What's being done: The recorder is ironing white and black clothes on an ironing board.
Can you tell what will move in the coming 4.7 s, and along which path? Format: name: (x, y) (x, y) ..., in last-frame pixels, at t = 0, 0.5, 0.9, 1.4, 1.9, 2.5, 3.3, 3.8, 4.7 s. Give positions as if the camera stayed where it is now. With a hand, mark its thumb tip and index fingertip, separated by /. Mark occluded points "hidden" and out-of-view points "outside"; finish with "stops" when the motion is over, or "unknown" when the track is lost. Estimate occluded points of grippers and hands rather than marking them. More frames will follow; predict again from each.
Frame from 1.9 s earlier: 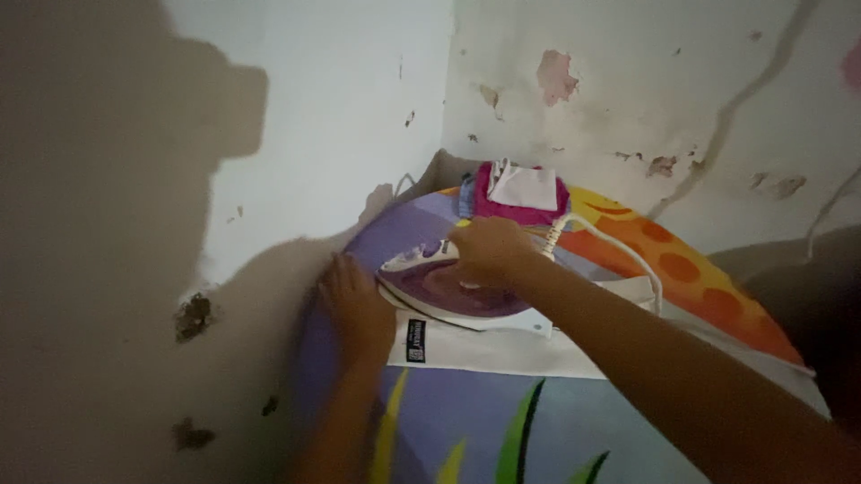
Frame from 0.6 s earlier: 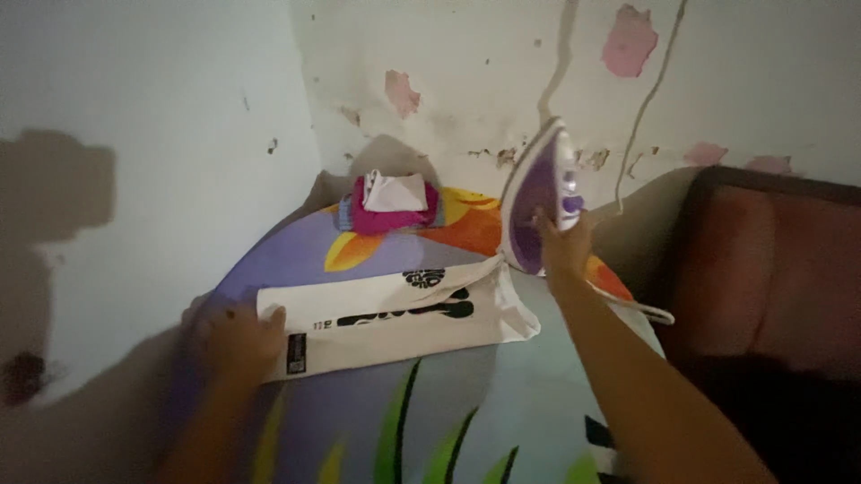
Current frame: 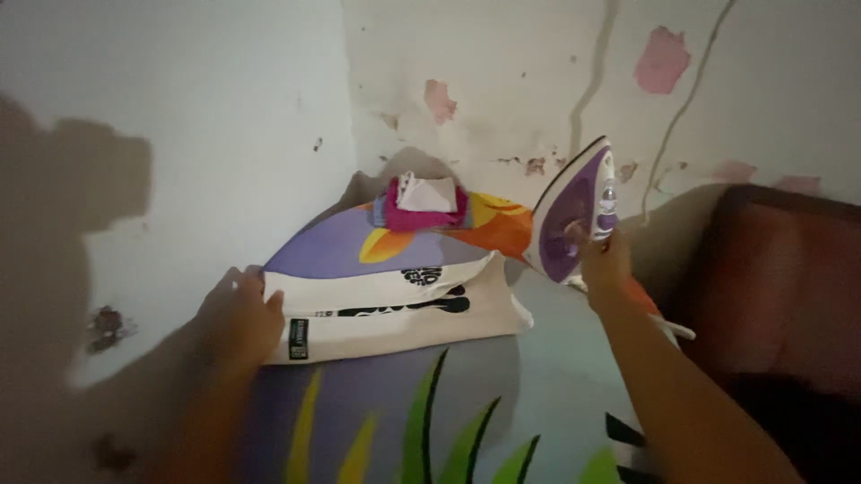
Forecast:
white printed shirt: (393, 311) (389, 313) (415, 308) (426, 307) (435, 314) (453, 295) (436, 295) (435, 293) (423, 299)
left hand: (278, 293)/(257, 281) (294, 278)/(277, 272) (344, 269)/(346, 270) (368, 312)/(362, 286) (378, 271)/(367, 246) (416, 285)/(408, 261) (380, 291)/(376, 271) (388, 281)/(379, 264) (394, 279)/(386, 265)
right hand: (571, 231)/(584, 233) (378, 268)/(384, 254) (384, 291)/(363, 293) (390, 330)/(388, 303) (433, 304)/(432, 282) (473, 279)/(468, 251) (400, 306)/(407, 275) (401, 304)/(422, 300) (431, 315)/(443, 304)

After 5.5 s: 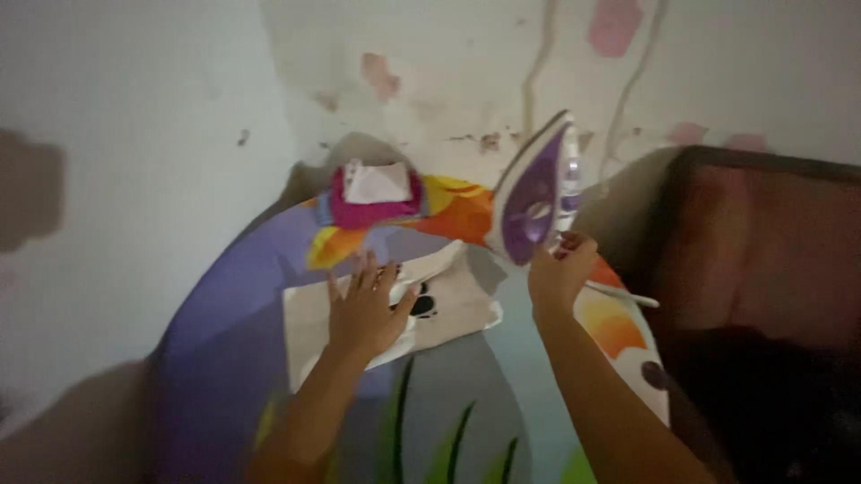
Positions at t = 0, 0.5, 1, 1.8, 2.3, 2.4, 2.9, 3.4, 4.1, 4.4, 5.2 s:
purple and white iron: (537, 195) (523, 183) (374, 312) (385, 309) (401, 322) (395, 311) (428, 298) (515, 171) (535, 195) (530, 200) (530, 200)
white printed shirt: (404, 312) (404, 312) (404, 312) (404, 312) (404, 312) (404, 312) (404, 312) (404, 312) (404, 312) (404, 312) (356, 311)
left hand: (413, 292)/(386, 261) (456, 250)/(438, 216) (256, 296)/(252, 280) (283, 299)/(276, 279) (282, 302)/(279, 279) (282, 305)/(279, 281) (284, 303)/(280, 282) (343, 274)/(324, 245) (469, 285)/(460, 252) (467, 282)/(457, 254) (431, 270)/(403, 232)
right hand: (540, 242)/(559, 239) (523, 191)/(532, 188) (329, 283)/(330, 252) (329, 280)/(346, 257) (346, 289)/(358, 265) (343, 285)/(360, 263) (376, 263)/(378, 233) (513, 173)/(538, 165) (526, 217)/(567, 211) (514, 281)/(528, 282) (434, 258)/(414, 270)

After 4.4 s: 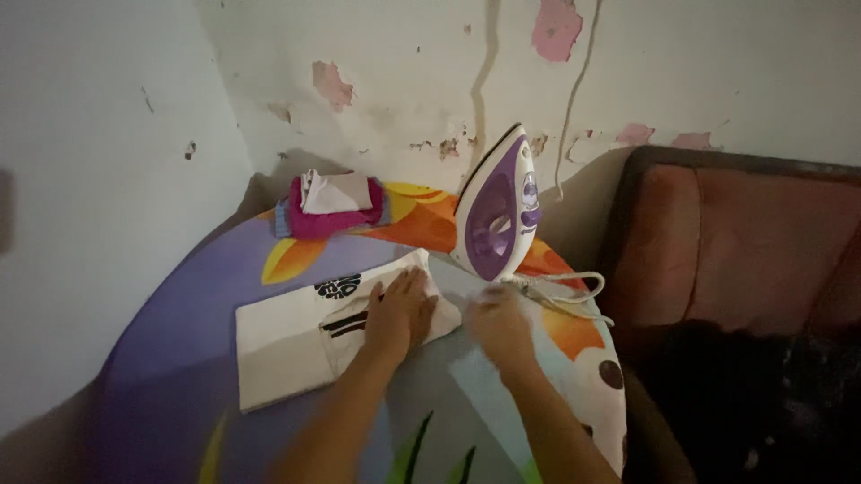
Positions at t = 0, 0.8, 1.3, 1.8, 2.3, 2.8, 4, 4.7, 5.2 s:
white printed shirt: (343, 329) (311, 342) (262, 358) (254, 361) (250, 356) (227, 355) (271, 353) (230, 370) (230, 370)
left hand: (429, 300)/(418, 272) (385, 296)/(356, 257) (191, 334)/(230, 325) (201, 335)/(197, 334) (214, 322)/(199, 319) (266, 418)/(242, 345) (276, 322)/(241, 297) (272, 333)/(269, 298) (323, 331)/(318, 302)
right hand: (473, 299)/(488, 297) (389, 282)/(369, 295) (248, 349)/(240, 354) (284, 332)/(288, 314) (312, 393)/(283, 340) (293, 395)/(271, 350) (287, 304)/(301, 288) (263, 362)/(275, 318) (424, 279)/(441, 261)

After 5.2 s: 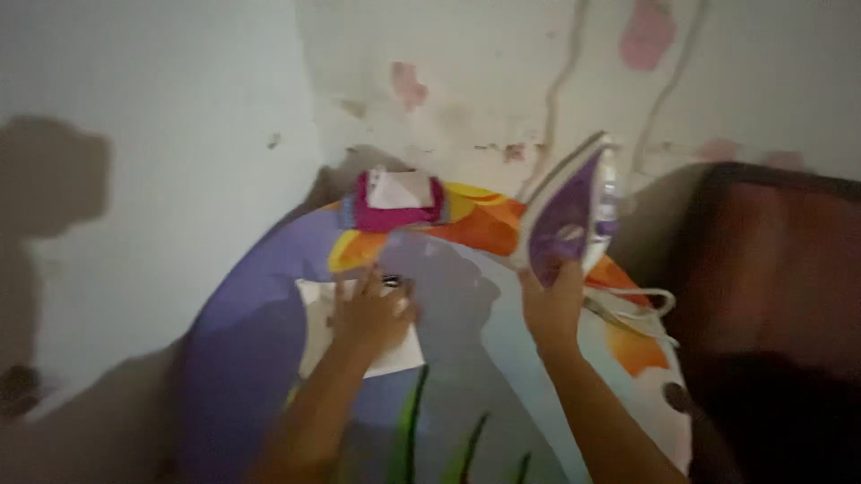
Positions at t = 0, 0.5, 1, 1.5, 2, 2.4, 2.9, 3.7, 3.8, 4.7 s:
purple and white iron: (569, 215) (558, 207) (399, 320) (388, 323) (393, 313) (406, 339) (438, 318) (469, 302) (494, 302) (494, 302)
white printed shirt: (352, 328) (352, 328) (352, 328) (352, 328) (352, 328) (352, 328) (352, 328) (352, 328) (351, 330) (298, 429)
left hand: (416, 309)/(411, 283) (488, 281)/(476, 237) (289, 295)/(262, 276) (305, 321)/(286, 297) (313, 327)/(315, 291) (291, 302)/(305, 279) (334, 294)/(329, 273) (336, 318)/(273, 311) (338, 328)/(287, 317) (277, 388)/(269, 344)
right hand: (517, 273)/(535, 257) (562, 227)/(574, 219) (368, 305)/(396, 281) (353, 300)/(383, 273) (365, 292)/(396, 269) (408, 336)/(412, 302) (410, 313)/(442, 283) (443, 275)/(477, 250) (415, 272)/(436, 230) (374, 345)/(359, 317)

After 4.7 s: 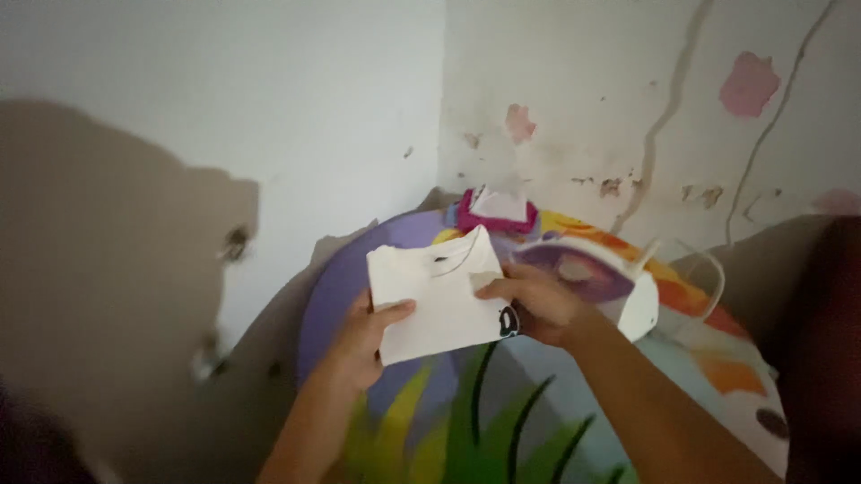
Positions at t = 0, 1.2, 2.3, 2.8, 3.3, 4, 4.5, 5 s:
purple and white iron: (585, 280) (585, 280) (585, 280) (585, 280) (685, 327) (760, 203) (759, 233) (754, 240)
white printed shirt: (439, 297) outside outside hidden hidden hidden hidden hidden
left hand: (412, 306)/(407, 284) outside outside outside/(506, 414) (620, 322)/(611, 281) (641, 279)/(630, 242) (693, 318)/(679, 265) (698, 338)/(683, 275)
right hand: (481, 287)/(470, 276) outside outside (658, 479)/(661, 416) (680, 282)/(694, 278) (763, 216)/(785, 212) (761, 252)/(781, 250) (762, 261)/(772, 261)

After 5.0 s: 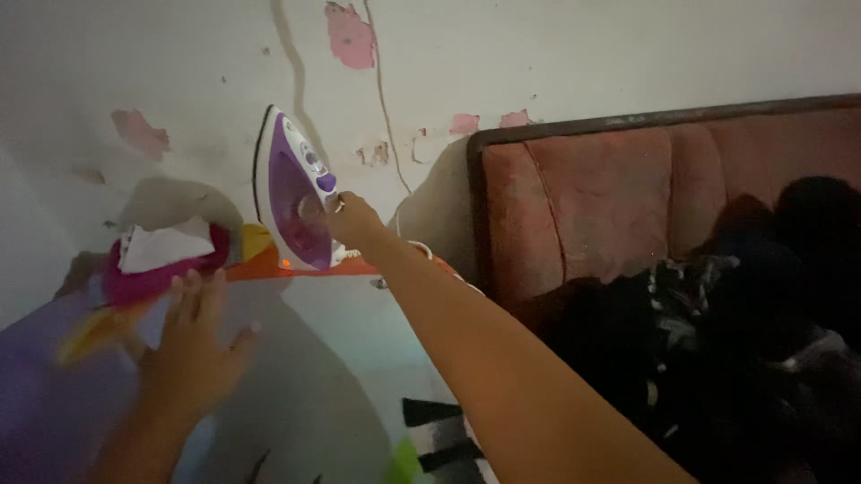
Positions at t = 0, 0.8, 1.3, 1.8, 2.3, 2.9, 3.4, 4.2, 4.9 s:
purple and white iron: (299, 192) (246, 181) stops
black shorts: hidden (602, 387) (715, 403) (535, 248) (93, 326) outside (139, 425) (113, 433) (142, 444)
left hand: (257, 328)/(218, 267) (548, 320)/(546, 286) (681, 389)/(654, 320) (491, 158)/(501, 62) outside outside outside (26, 436)/outside (25, 451)/(1, 412)
right hand: (313, 211)/(336, 203) (584, 346)/(581, 327) (683, 333)/(686, 314) (556, 55)/(532, 69) (129, 140)/(200, 82) (6, 73)/outside (143, 300)/(155, 266) (227, 404)/(277, 389) (257, 397)/(299, 366)

